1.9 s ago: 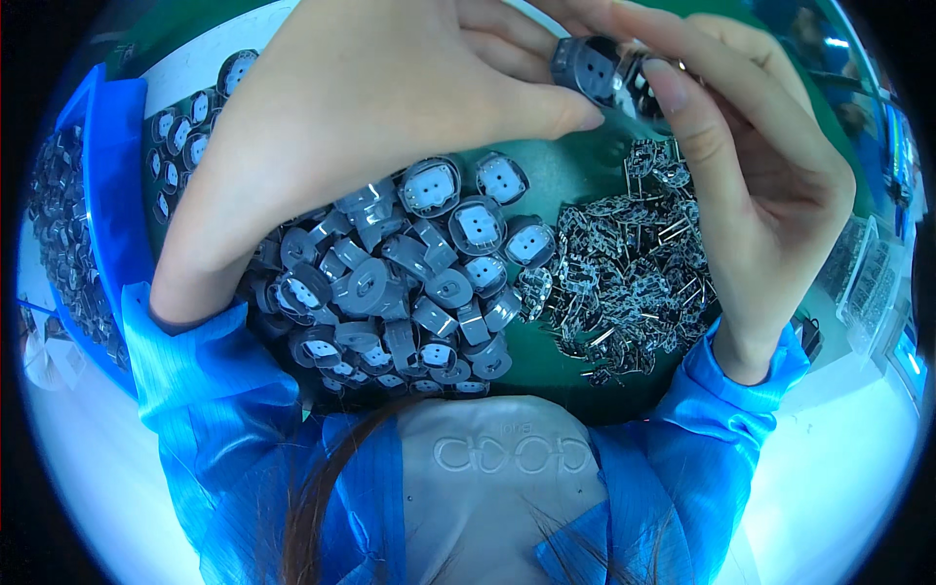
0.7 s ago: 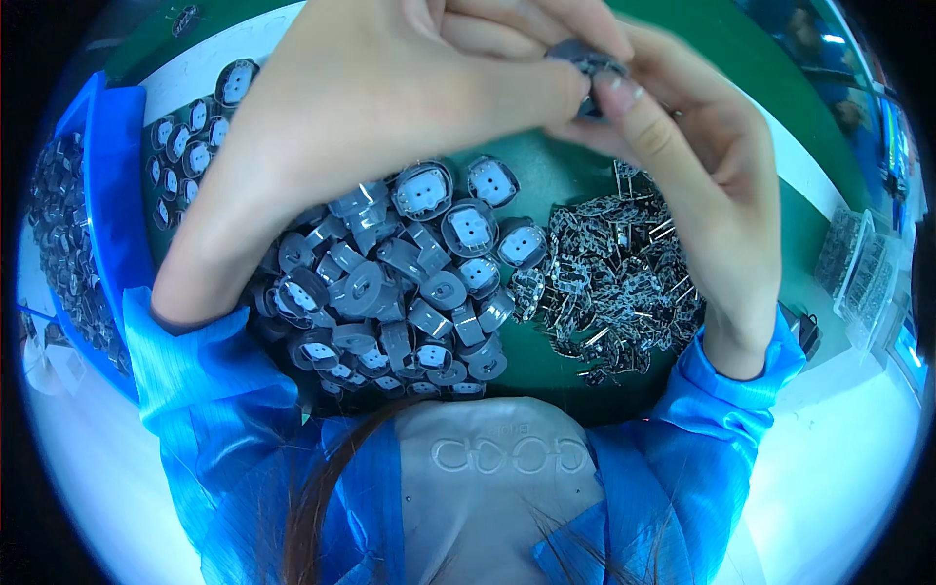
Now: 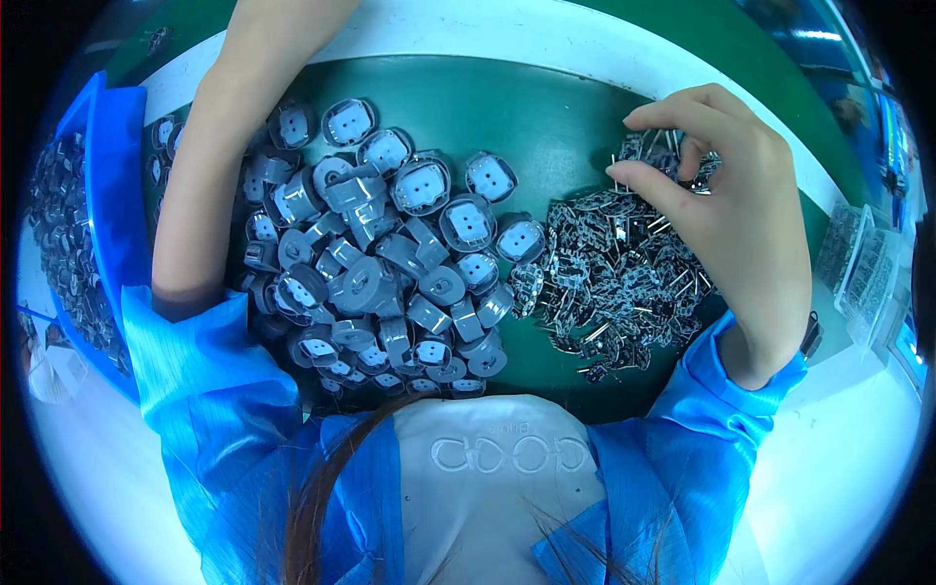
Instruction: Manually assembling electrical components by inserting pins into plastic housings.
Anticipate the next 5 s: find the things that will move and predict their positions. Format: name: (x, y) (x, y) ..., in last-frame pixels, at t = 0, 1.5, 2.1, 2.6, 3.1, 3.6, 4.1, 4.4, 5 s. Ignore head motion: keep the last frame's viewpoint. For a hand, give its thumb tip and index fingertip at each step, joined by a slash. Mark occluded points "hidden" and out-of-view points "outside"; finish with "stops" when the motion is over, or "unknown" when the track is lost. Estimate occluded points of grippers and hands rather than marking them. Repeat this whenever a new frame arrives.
gray plastic housing: (491, 177) (542, 113) (572, 113) (579, 62) (643, 41) outside outside stops
circuit board with metal pins: hidden (573, 116) (592, 116) (591, 74) (650, 51) outside outside stops
gray plastic housing: hidden hidden hidden (550, 112) (550, 112) (550, 112) (571, 59) (626, 51) (638, 56)
circuit board with metal pins: hidden hidden hidden hidden (642, 121) (626, 123) (635, 89) (645, 57) (648, 59)
left hand: outside (493, 149)/(541, 72) (541, 156)/(568, 78) (540, 88)/(569, 43) (638, 26)/(654, 8) outside (553, 110)/(574, 42) (588, 103)/(596, 36) (585, 70)/(608, 13)
right hand: (629, 171)/(643, 129) (600, 120)/(598, 91) (611, 91)/(607, 19) (595, 85)/(574, 21) (633, 61)/(633, 13) (615, 123)/(613, 84) (619, 85)/(596, 46) (640, 58)/(650, 26) (659, 66)/(668, 44)

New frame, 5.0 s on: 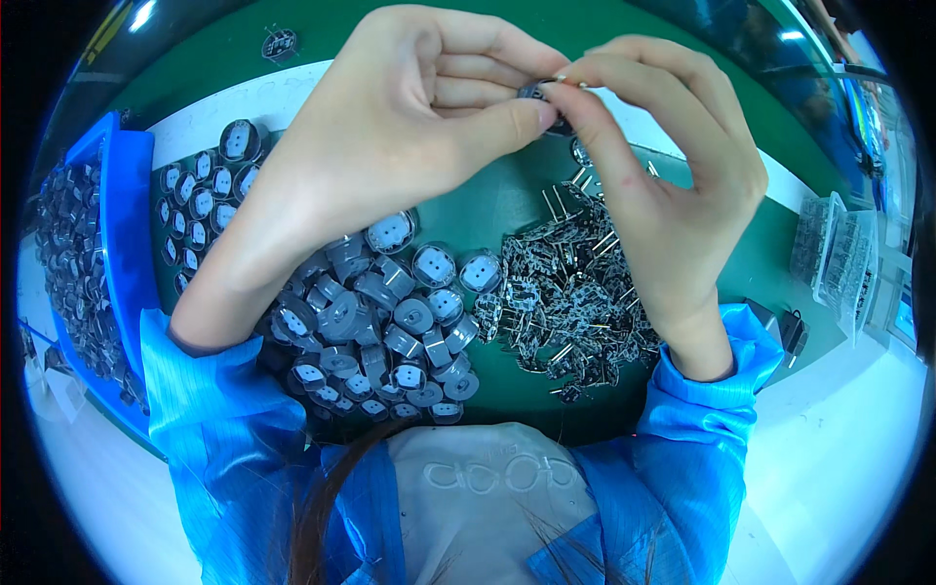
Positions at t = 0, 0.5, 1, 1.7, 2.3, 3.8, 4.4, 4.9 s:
gray plastic housing: (543, 105) (531, 119) (347, 12) (136, 104) stops
circuit board with metal pins: (556, 105) (542, 123) (350, 10) (136, 102) stops
gray plastic housing: hidden hidden hidden (552, 122) (501, 74) (634, 91) (646, 83) (450, 26)
circuit board with metal pins: hidden hidden (591, 147) (586, 170) (579, 89) (653, 99) (660, 91) (455, 25)
left hand: (515, 121)/(536, 64) (520, 135)/(560, 85) outside (453, 164)/(431, 126) (512, 87)/(511, 52) (611, 111)/(612, 79) (654, 104)/(684, 57) (418, 11)/outside
right hand: (581, 105)/(583, 84) (534, 115)/(520, 55) (589, 155)/(611, 137) (592, 145)/(588, 124) (567, 93)/(569, 65) (659, 87)/(674, 67) (648, 78)/(628, 19) (620, 175)/(624, 148)

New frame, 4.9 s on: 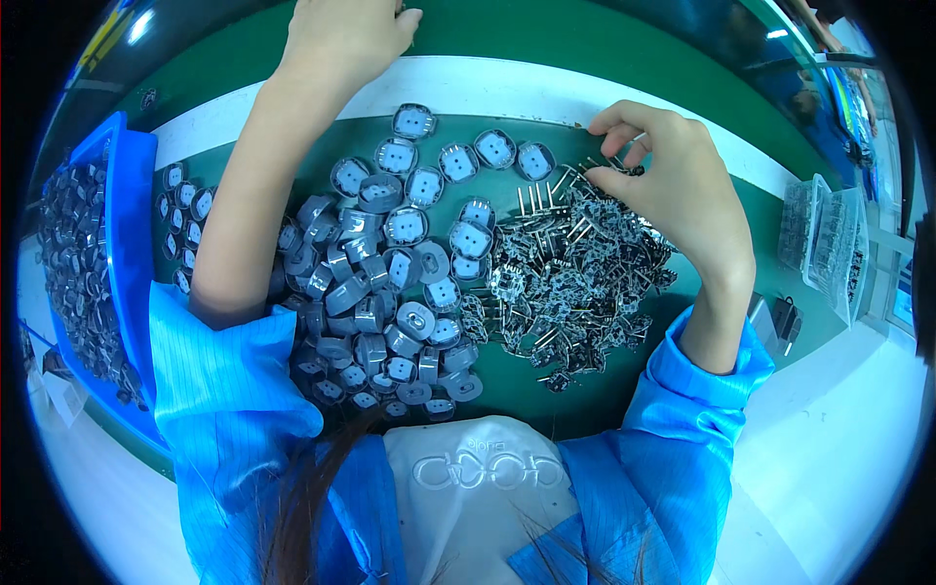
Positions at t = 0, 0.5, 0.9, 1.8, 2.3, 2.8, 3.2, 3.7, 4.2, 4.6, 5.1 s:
gray plastic housing: (426, 30) (354, 34) (354, 34) (354, 34) (354, 34) (354, 34) (354, 34) (354, 34) (354, 34) (354, 34) hidden
circuit board with metal pins: (431, 29) (354, 31) (354, 31) (354, 31) (354, 31) (354, 31) (354, 31) (354, 31) (354, 31) (354, 31) hidden
gray plastic housing: (534, 161) (537, 137) (565, 109) (591, 109) (613, 84) (611, 87) (596, 97) (398, 18) (190, 82) stops
circuit board with metal pins: (614, 165) (579, 130) (582, 118) (590, 113) (608, 90) (605, 88) (588, 96) (397, 54) (191, 80) stops
gray plastic housing: (494, 149) (494, 149) (494, 149) (494, 149) (494, 149) (494, 149) (494, 149) (494, 149) (518, 99) (585, 76) (589, 105)
circuit board with metal pins: hidden hidden hidden hidden hidden hidden hidden (601, 123) (590, 108) (641, 92) (600, 111)
left hand: (404, 23)/(386, 13) (526, 148)/(563, 110) (583, 145)/(613, 96) (568, 127)/(582, 82) (630, 106)/(666, 69) (578, 108)/(603, 62) (606, 153)/(658, 103) (427, 22)/outside (527, 130)/(546, 75) (592, 121)/(616, 76) (579, 129)/(588, 85)
right hand: (597, 166)/(599, 140) (591, 123)/(587, 104) (599, 107)/(598, 80) (610, 100)/(610, 64) (602, 86)/(586, 41) (600, 81)/(573, 52) (574, 94)/(564, 59) (600, 109)/(606, 96) (603, 94)/(607, 83) (657, 114)/(665, 67) (615, 92)/(622, 69)

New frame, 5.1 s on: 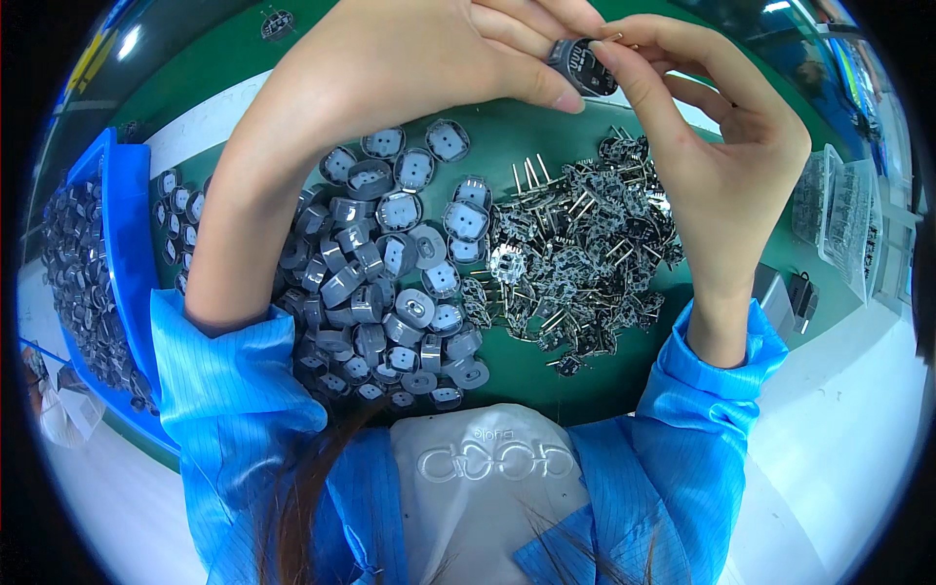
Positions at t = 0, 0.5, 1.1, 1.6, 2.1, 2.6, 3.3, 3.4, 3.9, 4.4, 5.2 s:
gray plastic housing: (579, 66) (577, 63) (603, 73) (585, 50) (367, 15) (273, 28) stops
circuit board with metal pins: (591, 69) (589, 66) (606, 77) (597, 55) hidden hidden (273, 26) stops
gray plastic housing: (446, 139) (446, 139) (446, 139) (446, 139) (446, 139) (462, 132) (462, 65) (479, 55) (535, 79) (572, 79) hidden
circuit board with metal pins: hidden hidden hidden hidden (618, 151) (560, 110) (555, 94) (555, 92) (551, 79) (582, 83) hidden
left hand: (575, 96)/(582, 51) (587, 122)/(610, 64) (574, 73)/(591, 47) (597, 67)/(624, 28) outside (457, 149)/(478, 107) (455, 83)/(459, 54) (483, 79)/(486, 46) (545, 114)/(539, 78) (567, 95)/(590, 71) outside
right hand: (611, 55)/(616, 31) (620, 60)/(630, 31) (592, 58)/(591, 2) (590, 56)/(574, 3) (613, 144)/(627, 130) (572, 139)/(572, 118) (566, 102)/(582, 77) (559, 98)/(579, 82) (575, 69)/(577, 40) (610, 80)/(592, 19) (600, 52)/(599, 31)

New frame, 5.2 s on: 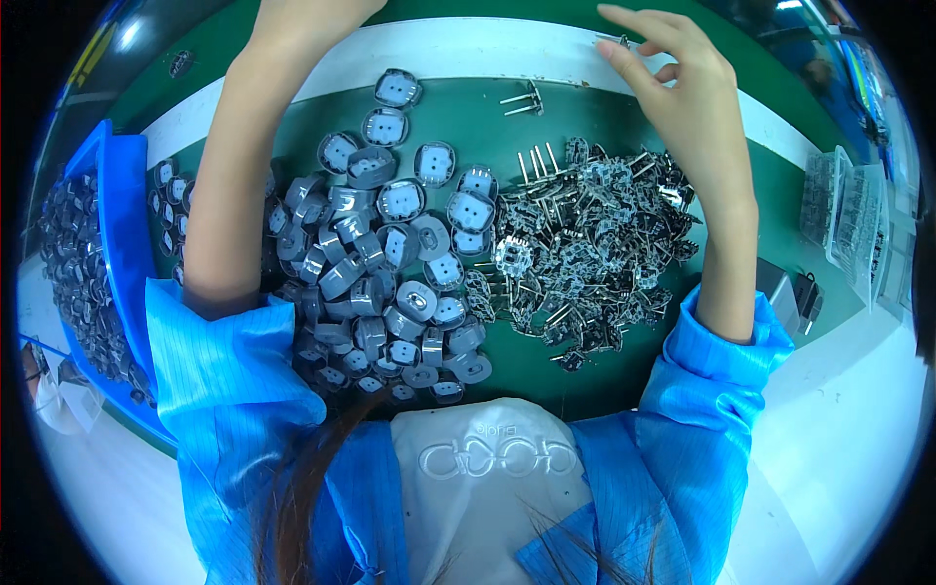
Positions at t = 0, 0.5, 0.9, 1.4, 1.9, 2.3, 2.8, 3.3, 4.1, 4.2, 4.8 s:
gray plastic housing: (396, 88) (437, 79) (559, 138) stops
gray plastic housing: (434, 162) (434, 162) (434, 162) (446, 161) (438, 147) (475, 119) (494, 133) (489, 100) hidden hidden hidden
circuit board with metal pins: (620, 44) (587, 64) (567, 63) (572, 76) (513, 156) (493, 139) (500, 132) (497, 109) hidden hidden hidden
gray plastic housing: (385, 126) (385, 126) (385, 126) (385, 126) (385, 126) (385, 126) (385, 126) (385, 126) (385, 126) (385, 126) (424, 103)
circuit board with metal pins: (531, 99) (531, 99) (531, 99) (531, 99) (531, 99) (531, 99) (531, 99) (531, 99) (531, 99) (473, 125) (508, 116)
left hand: outside (420, 98)/(432, 47) (507, 84)/(525, 49) (408, 167)/(443, 123) (428, 173)/(455, 107) (459, 174)/(489, 108) (486, 185)/(489, 120) (477, 137)/(489, 92) outside outside (446, 121)/(437, 74)
right hand: (608, 39)/(607, 18) (584, 46)/(568, 13) (570, 56)/(563, 40) (574, 69)/(569, 50) (518, 141)/(520, 114) (511, 129)/(515, 103) (537, 127)/(537, 97) (505, 129)/(512, 72) (483, 142)/(484, 99) (499, 134)/(505, 102) (523, 104)/(510, 87)

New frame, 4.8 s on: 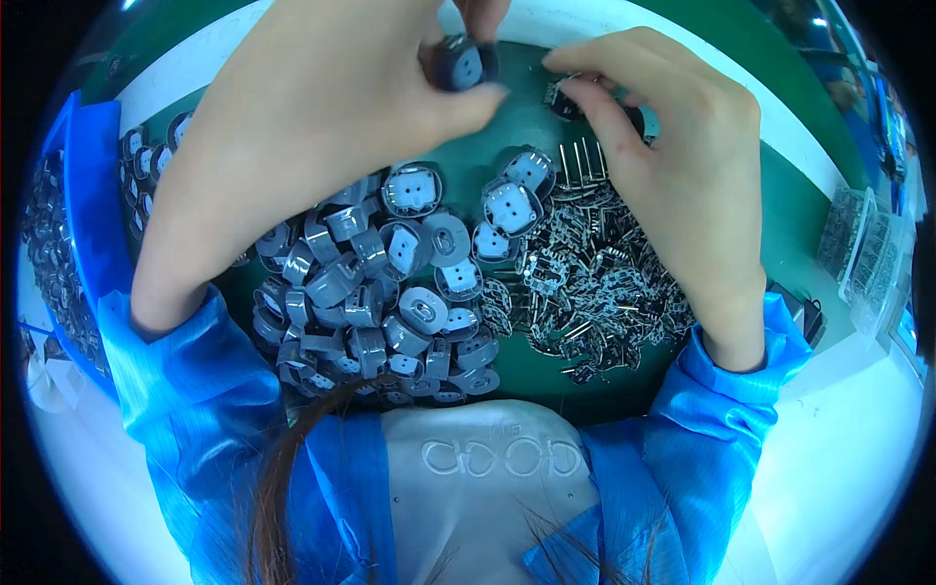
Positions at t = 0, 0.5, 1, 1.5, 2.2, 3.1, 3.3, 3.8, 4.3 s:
gray plastic housing: (633, 120) (633, 120) (633, 120) (626, 117) (617, 114) (602, 105) (602, 105) hidden hidden
gray plastic housing: (461, 64) (559, 67) (570, 109) (574, 92) hidden hidden hidden outside outside
circuit board with metal pins: (566, 98) (595, 101) (585, 113) (589, 101) hidden hidden hidden outside outside
gray plastic housing: (512, 206) (512, 206) (512, 206) (512, 206) (512, 206) (500, 132) (521, 135) (548, 123) (555, 116)
circuit board with metal pins: hidden hidden hidden hidden hidden (568, 167) (588, 168) (576, 129) (570, 113)
left hand: (486, 90)/(483, 31) (531, 123)/(551, 54) (555, 154)/(571, 77) (520, 123)/(543, 55) outside (499, 211)/(521, 126) (515, 204)/(542, 135) (511, 197)/(541, 102) (588, 175)/(566, 92)
right hand: (579, 84)/(569, 61) (605, 98)/(617, 54) (621, 95)/(638, 50) (623, 56)/(623, 16) (607, 122)/(632, 96) (596, 176)/(600, 148) (620, 166)/(637, 131) (598, 183)/(616, 140) (610, 188)/(604, 138)

